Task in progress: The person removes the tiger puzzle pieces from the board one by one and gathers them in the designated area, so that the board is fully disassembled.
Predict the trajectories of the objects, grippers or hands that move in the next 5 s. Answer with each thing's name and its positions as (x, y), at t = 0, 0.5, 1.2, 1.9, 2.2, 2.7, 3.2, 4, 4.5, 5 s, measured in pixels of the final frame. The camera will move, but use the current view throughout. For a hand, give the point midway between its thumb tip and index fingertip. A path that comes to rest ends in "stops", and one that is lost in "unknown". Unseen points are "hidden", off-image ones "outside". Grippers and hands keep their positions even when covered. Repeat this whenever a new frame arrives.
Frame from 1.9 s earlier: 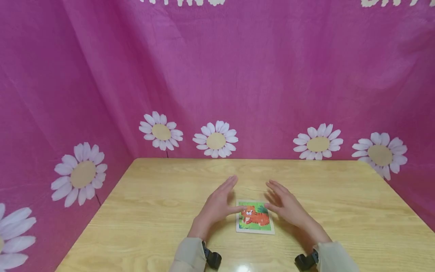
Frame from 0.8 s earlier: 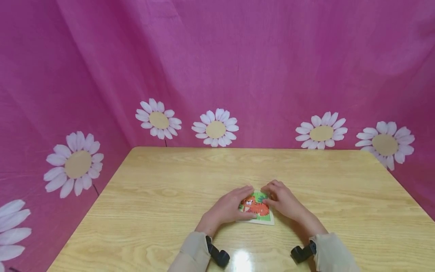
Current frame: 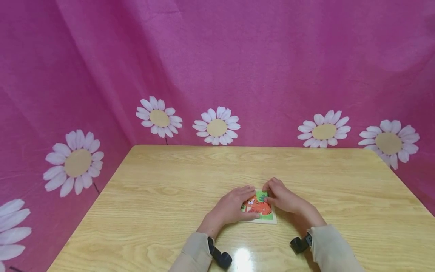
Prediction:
green and teal corner puzzle piece: (262, 196) (262, 197) (263, 196) (264, 196) (264, 195) (263, 196) (264, 196) (266, 196) (272, 196) (280, 197)
right hand: (264, 192) (264, 192) (265, 191) (265, 191) (264, 191) (265, 192) (266, 190) (270, 189) (276, 189) (282, 190)

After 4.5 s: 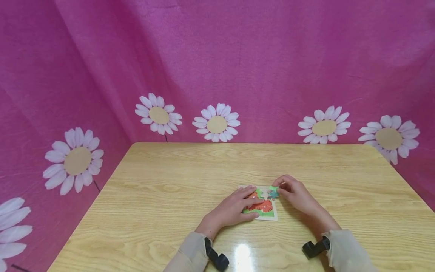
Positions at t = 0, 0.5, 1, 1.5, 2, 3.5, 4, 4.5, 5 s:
green and teal corner puzzle piece: (273, 193) (281, 193) (289, 195) (290, 195) (289, 194) hidden hidden hidden hidden
right hand: (276, 186) (282, 186) (289, 187) (291, 187) (290, 187) (271, 194) (265, 197) stops

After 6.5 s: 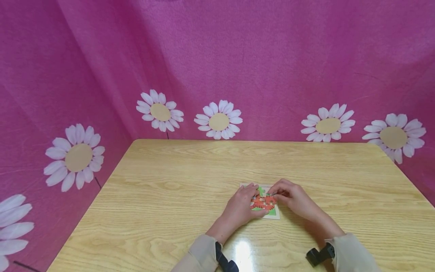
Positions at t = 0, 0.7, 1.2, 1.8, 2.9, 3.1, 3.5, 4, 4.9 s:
orange tiger-back puzzle piece: (270, 199) (278, 198) (285, 197) (292, 197) (305, 195) stops
right hand: (271, 192) (279, 190) (286, 190) (292, 190) (305, 188) stops

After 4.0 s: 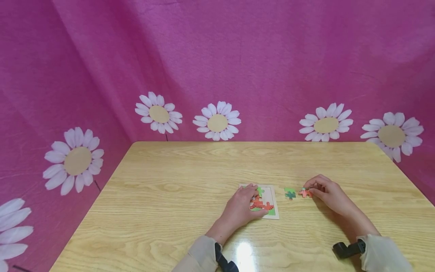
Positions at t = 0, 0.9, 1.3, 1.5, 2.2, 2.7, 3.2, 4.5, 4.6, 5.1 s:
orange and green corner puzzle piece: (270, 209) (270, 209) (270, 209) (270, 209) (270, 209) (269, 209) (268, 209) (269, 209) (271, 208) (279, 207)
right hand: (305, 185) (303, 186) (302, 184) (298, 184) (277, 196) (269, 204) (269, 203) (271, 201) (273, 200) (280, 198)

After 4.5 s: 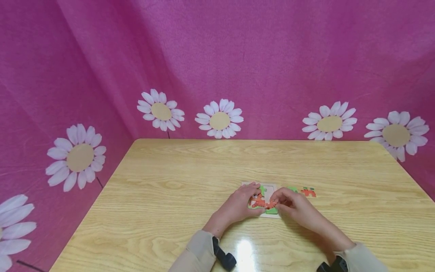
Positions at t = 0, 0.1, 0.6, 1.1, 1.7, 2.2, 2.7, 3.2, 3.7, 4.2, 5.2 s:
orange and green corner puzzle piece: (271, 208) (273, 207) (281, 206) (290, 202) (301, 200) (311, 198) (318, 196) (324, 194) stops
right hand: (274, 200) (275, 199) (282, 197) (291, 194) (302, 192) (311, 189) (319, 188) (324, 185) (327, 185) (327, 185) (324, 185)

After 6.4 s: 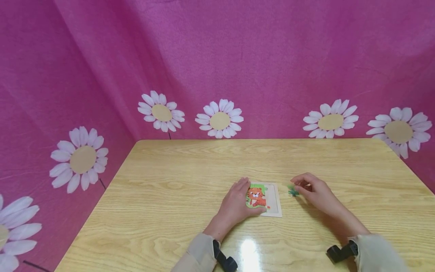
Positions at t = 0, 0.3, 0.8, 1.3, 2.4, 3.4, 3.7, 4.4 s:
green puzzle piece with tiger ear: (258, 189) (258, 189) (258, 189) (256, 188) (256, 187) (266, 192) (271, 195) (284, 200)
right hand: (293, 182) (279, 183) (265, 184) (263, 184) (265, 182) (273, 186) (278, 188) (290, 194)

